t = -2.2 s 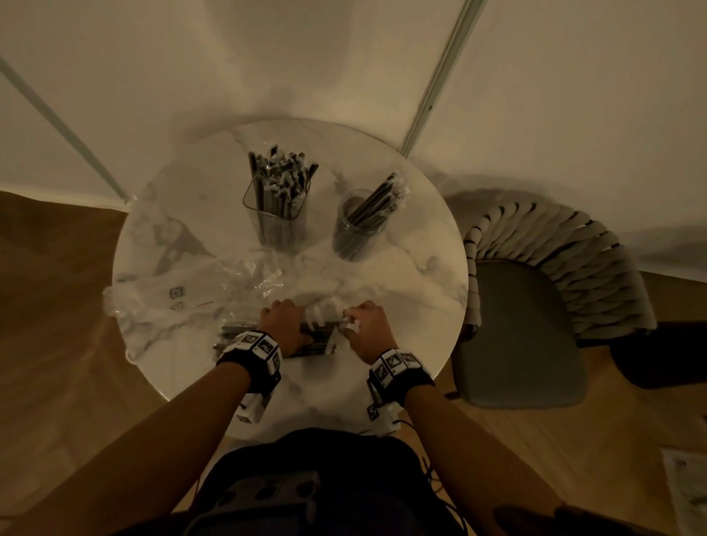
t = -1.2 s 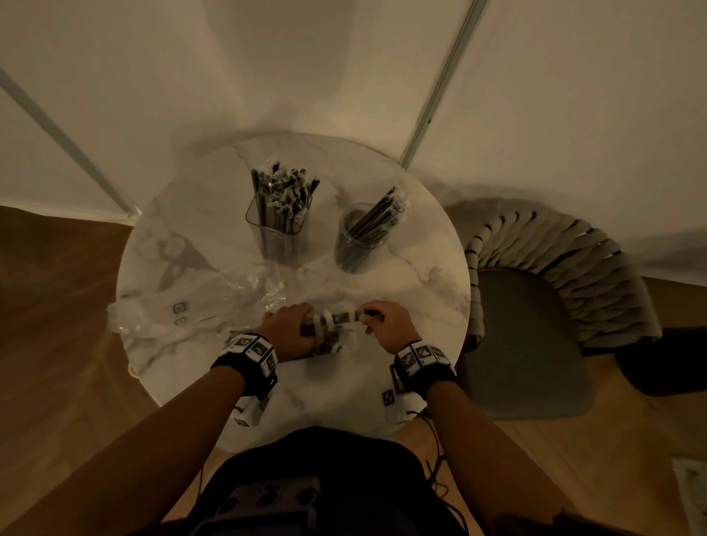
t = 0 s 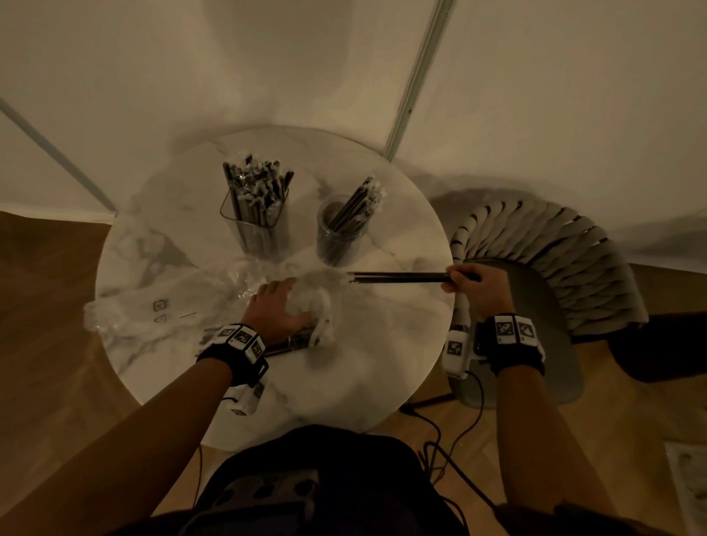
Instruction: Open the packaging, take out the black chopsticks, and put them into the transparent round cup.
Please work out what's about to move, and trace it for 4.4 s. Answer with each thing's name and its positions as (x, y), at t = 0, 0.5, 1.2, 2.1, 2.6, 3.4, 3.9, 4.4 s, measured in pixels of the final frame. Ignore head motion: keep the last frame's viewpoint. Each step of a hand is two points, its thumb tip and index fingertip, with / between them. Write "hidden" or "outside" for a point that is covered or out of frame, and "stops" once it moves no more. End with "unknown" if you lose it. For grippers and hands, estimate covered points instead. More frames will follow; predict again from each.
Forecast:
bunch of black chopsticks: (411, 277) (366, 272) (351, 262) (368, 161) (352, 185) (347, 212) (353, 211) hidden
left hand: (315, 312)/(296, 281) (303, 266)/(320, 272) (293, 269)/(303, 267) (318, 223)/(315, 224) (342, 229)/(318, 204) (343, 230)/(320, 207) (342, 231)/(318, 208) (317, 260)/(314, 250)
right hand: (453, 275)/(448, 271) (413, 263)/(409, 259) (403, 245)/(395, 238) (411, 115)/(398, 115) (379, 157)/(362, 153) (347, 198)/(354, 194) (341, 210)/(350, 191) (377, 195)/(384, 180)

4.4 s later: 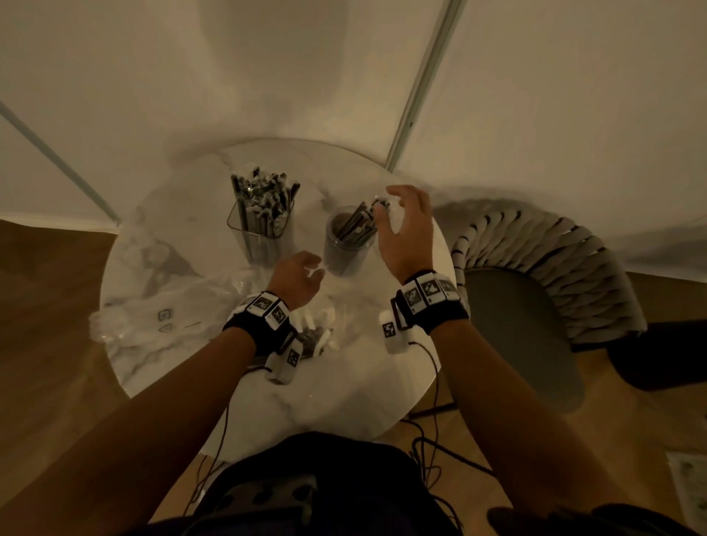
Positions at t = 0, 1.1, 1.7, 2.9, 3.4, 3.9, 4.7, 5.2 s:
bunch of black chopsticks: hidden hidden hidden (337, 312) (333, 313) (395, 291) (339, 264) (339, 266)
left hand: (322, 270)/(318, 260) (310, 353)/(297, 329) (309, 353)/(302, 333) (306, 327)/(305, 320) (299, 333)/(297, 319) (304, 337)/(293, 305) (297, 274)/(319, 269) (295, 272)/(305, 275)
right hand: (382, 207)/(389, 192) (320, 340)/(321, 338) (325, 340)/(322, 333) (375, 307)/(362, 300) (364, 310)/(360, 303) (433, 287)/(430, 279) (381, 249)/(372, 240) (375, 245)/(366, 244)

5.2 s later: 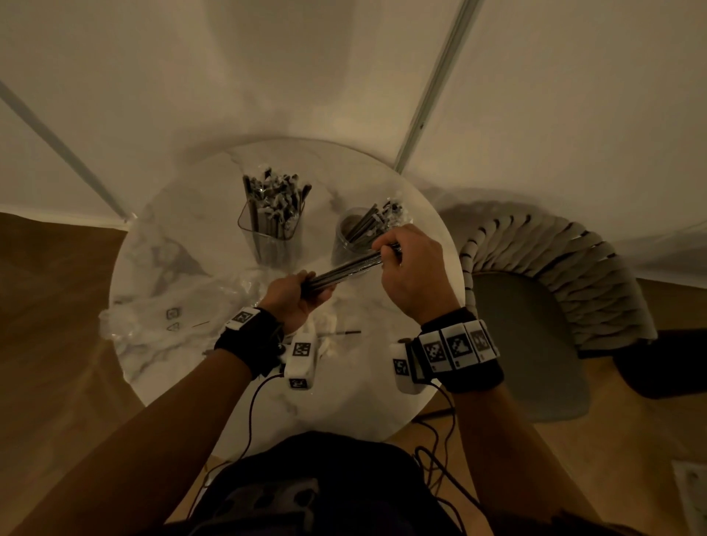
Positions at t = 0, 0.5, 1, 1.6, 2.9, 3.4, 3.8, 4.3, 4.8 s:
clear plastic chopstick package: (307, 340) (307, 340) (307, 340) (307, 340) (307, 340) (307, 340) (300, 344) (298, 353) (300, 351)
bunch of black chopsticks: (349, 269) (350, 271) (359, 266) (368, 209) (368, 225) hidden hidden hidden hidden
left hand: (304, 274)/(314, 276) (314, 279)/(318, 281) (312, 272)/(316, 276) (313, 230)/(331, 239) (366, 248)/(338, 213) (312, 318)/(309, 290) (300, 344)/(295, 325) (293, 353)/(297, 341) (299, 349)/(301, 342)
right hand: (388, 249)/(378, 248) (390, 247)/(382, 248) (394, 239)/(397, 237) (399, 175)/(396, 177) (376, 193)/(372, 205) (399, 279)/(396, 268) (337, 343)/(328, 335) (331, 353)/(325, 342) (330, 346)/(326, 333)

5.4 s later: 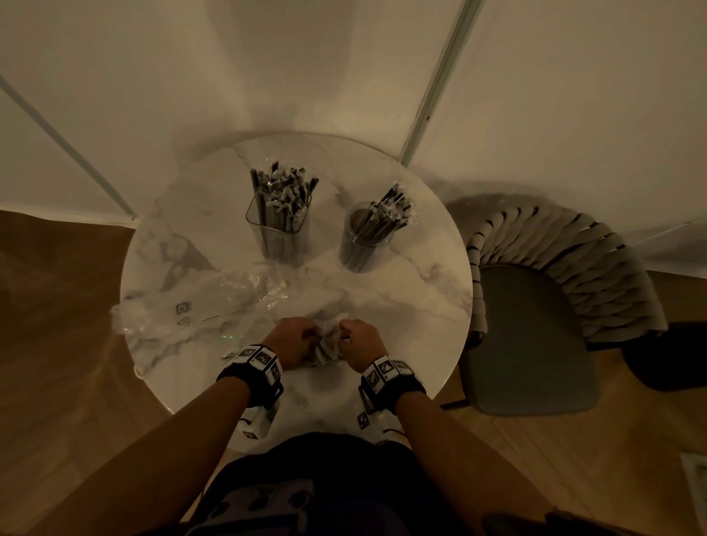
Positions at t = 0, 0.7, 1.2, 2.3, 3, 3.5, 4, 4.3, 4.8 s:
clear plastic chopstick package: (317, 343) (317, 348) (317, 341) (312, 339) (315, 336) (324, 322) stops
bunch of black chopsticks: hidden hidden (330, 329) (339, 320) (346, 315) (421, 256) (369, 257) (364, 261) (360, 256)
left hand: (314, 336)/(319, 334) (326, 347)/(321, 342) (319, 339)/(318, 337) (317, 332)/(310, 333) (318, 334)/(314, 335) (322, 297)/(316, 277) (312, 254)/(338, 264) (321, 262)/(334, 273) (315, 268)/(324, 271)
right hand: (339, 336)/(340, 340) (342, 346)/(343, 345) (336, 330)/(335, 328) (377, 299)/(368, 302) (381, 297)/(375, 300) (464, 235)/(458, 238) (419, 229)/(409, 230) (404, 232)/(397, 231) (389, 233)/(385, 228)

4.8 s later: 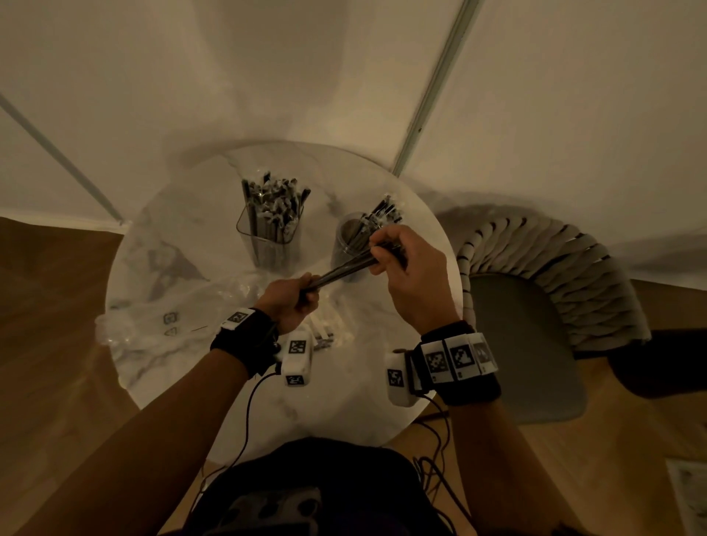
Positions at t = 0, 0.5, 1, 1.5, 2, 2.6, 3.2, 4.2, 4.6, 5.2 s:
bunch of black chopsticks: (351, 267) (363, 229) (388, 183) (363, 225) (361, 225) (357, 232) hidden hidden hidden hidden
bunch of black chopsticks: hidden hidden hidden hidden hidden hidden (297, 347) (303, 347) (305, 341) (310, 334)
left hand: (306, 279)/(315, 282) (312, 250)/(331, 252) (363, 258)/(327, 226) (373, 249)/(341, 219) (375, 250)/(344, 225) (372, 253)/(337, 232) (311, 302)/(310, 293) (315, 348)/(305, 325) (315, 354)/(308, 321) (307, 340)/(308, 332)
right hand: (381, 246)/(377, 241) (401, 198)/(391, 193) (420, 143)/(406, 143) (370, 198)/(368, 206) (369, 191)/(365, 205) (370, 212)/(362, 211) (378, 225)/(380, 209) (326, 346)/(328, 340) (332, 340)/(335, 341) (334, 338)/(335, 331)

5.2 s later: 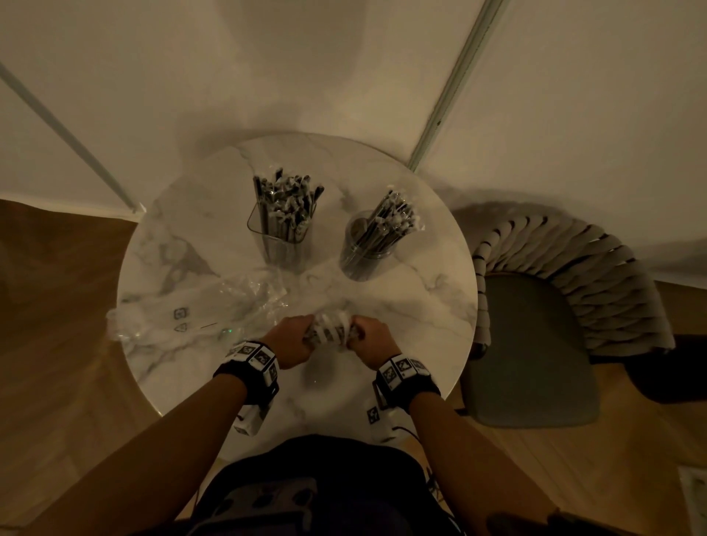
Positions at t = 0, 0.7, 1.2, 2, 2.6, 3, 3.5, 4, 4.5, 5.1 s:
bunch of black chopsticks: (320, 335) (325, 330) (327, 328) (345, 320) (429, 288) (420, 276) (427, 268) (374, 279) (364, 262) (398, 174)
left hand: (317, 341)/(318, 332) (311, 347)/(316, 334) (309, 342)/(318, 334) (314, 338)/(316, 335) (324, 348)/(301, 300) (333, 330)/(330, 278) (329, 312)/(337, 289) (314, 269)/(325, 282) (320, 266)/(326, 274) (364, 254)/(336, 228)
right hand: (344, 339)/(346, 331) (353, 325)/(348, 318) (362, 322)/(350, 312) (377, 306)/(375, 304) (475, 275)/(472, 270) (471, 254)/(468, 247) (487, 243)/(483, 236) (414, 251)/(405, 257) (389, 252)/(387, 242) (420, 140)/(412, 143)

